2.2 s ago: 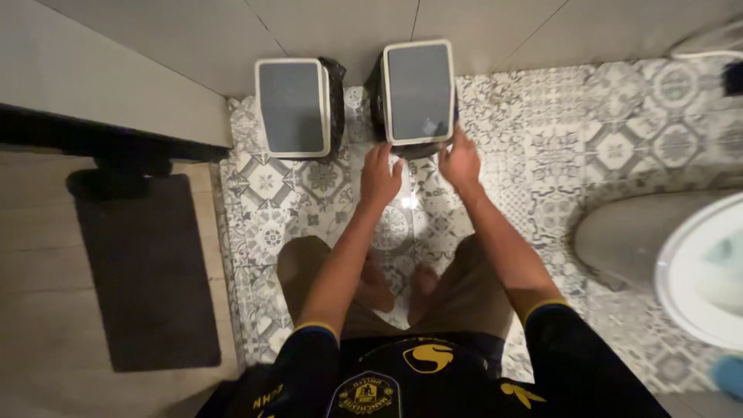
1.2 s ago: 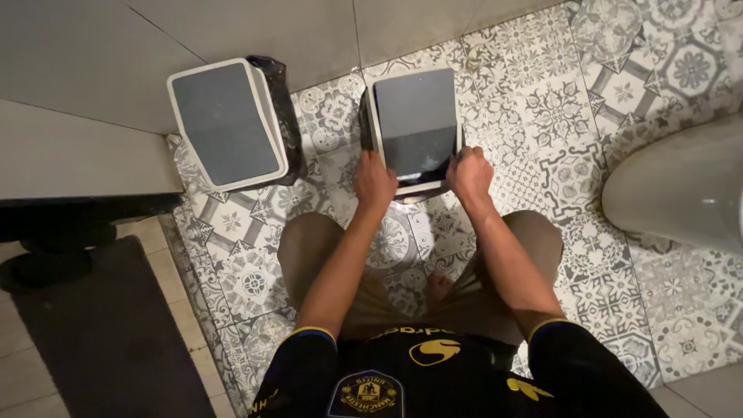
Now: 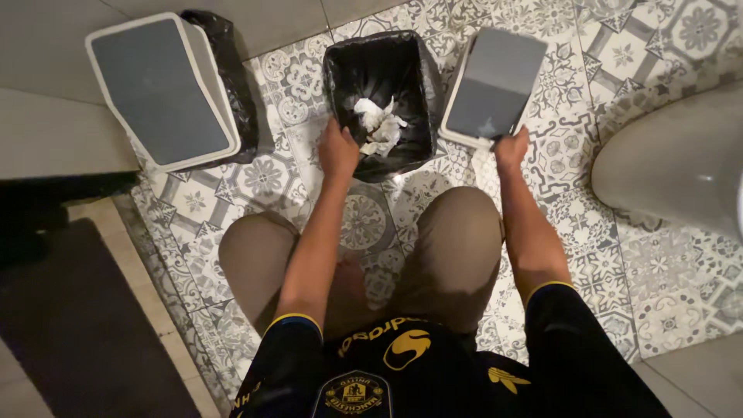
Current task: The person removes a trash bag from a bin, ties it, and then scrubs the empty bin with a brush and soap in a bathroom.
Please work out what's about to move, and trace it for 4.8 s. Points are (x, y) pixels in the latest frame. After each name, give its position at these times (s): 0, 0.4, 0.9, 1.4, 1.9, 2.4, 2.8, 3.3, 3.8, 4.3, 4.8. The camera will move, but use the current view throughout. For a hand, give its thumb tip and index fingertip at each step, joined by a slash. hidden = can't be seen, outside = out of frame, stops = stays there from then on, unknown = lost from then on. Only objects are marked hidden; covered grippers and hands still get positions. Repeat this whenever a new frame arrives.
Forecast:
small gray swing lid: (495, 88) (474, 112) (457, 111) stops
black trash bag: (380, 107) (385, 109) (378, 110) (381, 109) (394, 106) (407, 118) (404, 132) (399, 103) (394, 89) (383, 65) (370, 74)
left hand: (347, 130)/(338, 118) (347, 124)/(344, 124) (330, 148)/(325, 150) (312, 133)/(320, 142) (349, 134)/(339, 133) (362, 119)/(345, 96) (359, 131)/(357, 122) (391, 82)/(392, 74) (414, 159)/(394, 92) (360, 43)/(352, 21) (347, 43)/(351, 32)
right hand: (506, 131)/(514, 115) (477, 155)/(476, 150) (440, 127)/(432, 128) (461, 118)/(457, 126) (455, 90)/(445, 87) (482, 92)/(478, 93) (451, 162)/(451, 114) (395, 114)/(397, 77) (417, 65)/(409, 55) (420, 65)/(425, 16) (375, 84)/(370, 65)

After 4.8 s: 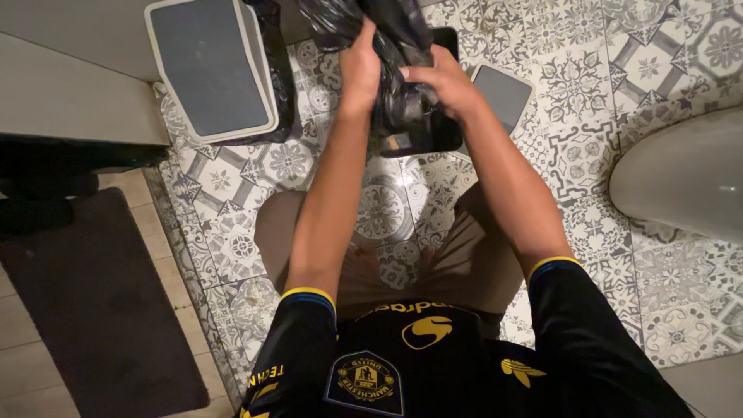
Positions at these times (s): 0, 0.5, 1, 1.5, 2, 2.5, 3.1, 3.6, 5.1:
black trash bag: (397, 64) (403, 55) (416, 84) (393, 81) (430, 91) (415, 95) (399, 123) (406, 112) (364, 119)
left hand: (371, 30)/(377, 18) (407, 72)/(401, 62) (407, 112)/(404, 95) (382, 86)/(375, 93) (433, 125)/(419, 126) (423, 130)/(411, 129) (391, 91)/(389, 85) (409, 110)/(410, 72) (358, 79)/(354, 74)
right hand: (401, 75)/(397, 54) (393, 59)/(389, 50) (462, 1)/(456, 18) outside (436, 20)/(439, 47) (421, 58)/(422, 76) (411, 114)/(401, 100) (416, 98)/(421, 66) (370, 105)/(373, 103)

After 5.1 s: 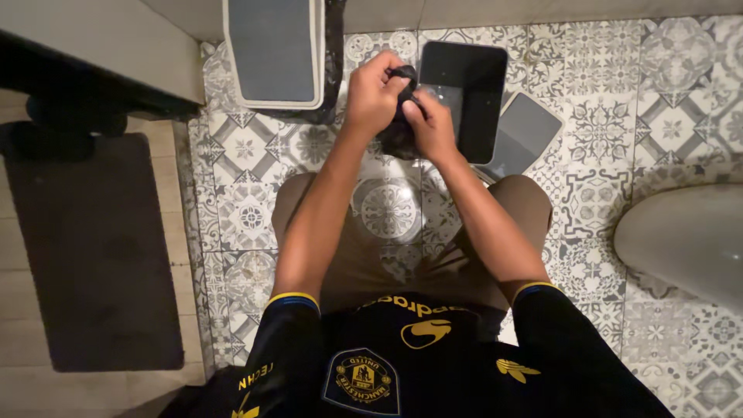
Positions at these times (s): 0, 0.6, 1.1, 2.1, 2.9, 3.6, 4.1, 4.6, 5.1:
black trash bag: (401, 116) (334, 142) (351, 115) hidden (376, 104) (329, 86) stops
wide dark trash bin: (284, 60) (284, 60) (284, 60) (284, 60) (284, 60) (284, 60) (264, 18) outside outside
large gray swing lid: (274, 44) (274, 44) (264, 40) (342, 4) outside (399, 48) (366, 33) stops
black trash bag: (333, 56) (333, 56) (333, 56) (333, 56) (333, 56) (333, 56) (309, 43) (310, 43) (318, 13)
left hand: (402, 78)/(401, 72) (351, 93)/(344, 84) (262, 91)/(235, 80) (324, 90)/(317, 74) (413, 140)/(414, 124) (320, 108)/(328, 106) (349, 107)/(352, 112) (324, 103)/(330, 120) (269, 43)/(263, 37)
right hand: (406, 106)/(408, 105) (376, 135)/(376, 125) (385, 124)/(389, 117) (433, 57)/(442, 45) (463, 73)/(470, 54) (456, 101)/(461, 81) (393, 69)/(397, 68) (380, 71)/(387, 75) outside

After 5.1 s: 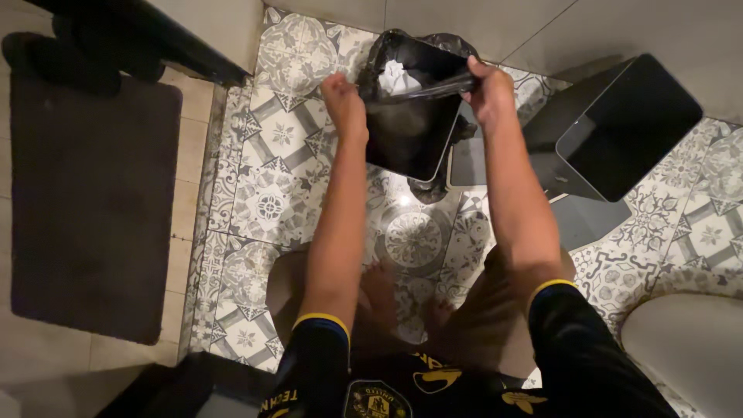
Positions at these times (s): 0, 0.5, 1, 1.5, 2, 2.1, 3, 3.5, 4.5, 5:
black trash bag: (416, 84) (409, 75) (429, 94) (408, 85) (445, 70) (451, 70) (457, 109) (456, 125) (413, 154) (414, 160)
left hand: (346, 81)/(341, 73) (364, 67)/(356, 72) (401, 92)/(385, 50) (433, 48)/(428, 42) (446, 77)/outside (463, 104)/(456, 25) (457, 132)/(461, 99) (435, 145)/(427, 111) (391, 183)/(389, 159) (397, 190)/(377, 156)
right hand: (473, 60)/(472, 62) (461, 49)/(467, 41) (502, 89)/(496, 75) (409, 103)/(444, 25) (484, 46)/(475, 37) (480, 49)/(483, 40) (491, 46)/(505, 20) (516, 84)/(543, 45) (425, 161)/(417, 154) (417, 168)/(409, 164)

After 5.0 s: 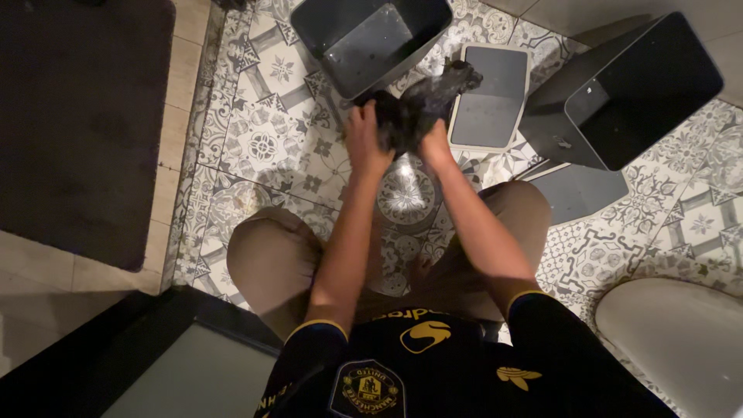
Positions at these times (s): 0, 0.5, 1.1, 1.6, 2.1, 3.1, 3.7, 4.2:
black trash bag: (409, 114) (387, 111) (410, 111) (455, 106) (417, 115) (444, 130) (449, 132) (429, 137)
left hand: (392, 145)/(372, 105) (330, 109)/(331, 114) (370, 125)/(352, 132) (377, 118)/(377, 128) (390, 130)/(397, 119) (385, 114)/(382, 103) (394, 115)/(398, 123) (389, 116)/(397, 121)
right hand: (414, 122)/(406, 117) (429, 128)/(428, 124) (453, 112)/(453, 97) (540, 74)/(527, 87) (439, 119)/(426, 112) (501, 118)/(509, 98) (528, 105)/(516, 120) (425, 167)/(440, 148)

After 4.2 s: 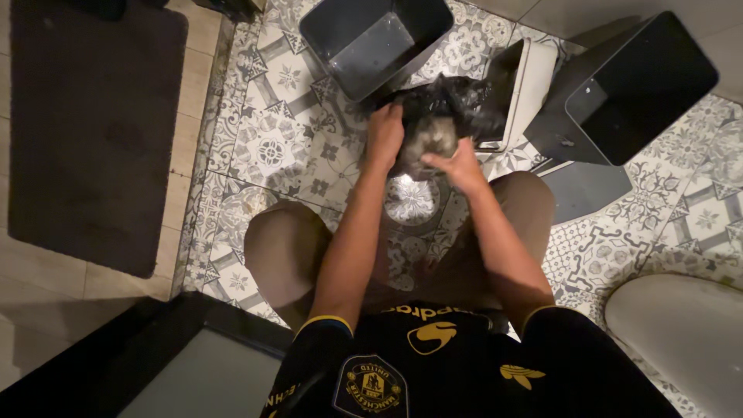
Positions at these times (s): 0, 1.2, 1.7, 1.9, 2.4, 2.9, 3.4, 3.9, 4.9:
black trash bag: (434, 128) (428, 126) (445, 128) (461, 130) (464, 129) (441, 126) (457, 115) (447, 105) (440, 115)
left hand: (396, 104)/(403, 110) (361, 62)/(369, 55) (370, 64)/(372, 63) (419, 74)/(420, 79) (426, 126)/(417, 123) (480, 118)/(478, 107) (461, 169)/(465, 112) (424, 102)/(422, 86) (440, 133)/(439, 112)
right hand: (428, 158)/(443, 140) (457, 187)/(472, 167) (540, 152)/(548, 110) (518, 139)/(518, 128) (509, 107)/(504, 90) (457, 125)/(456, 108) (467, 114)/(468, 94) (524, 90)/(542, 53) (445, 120)/(444, 93)

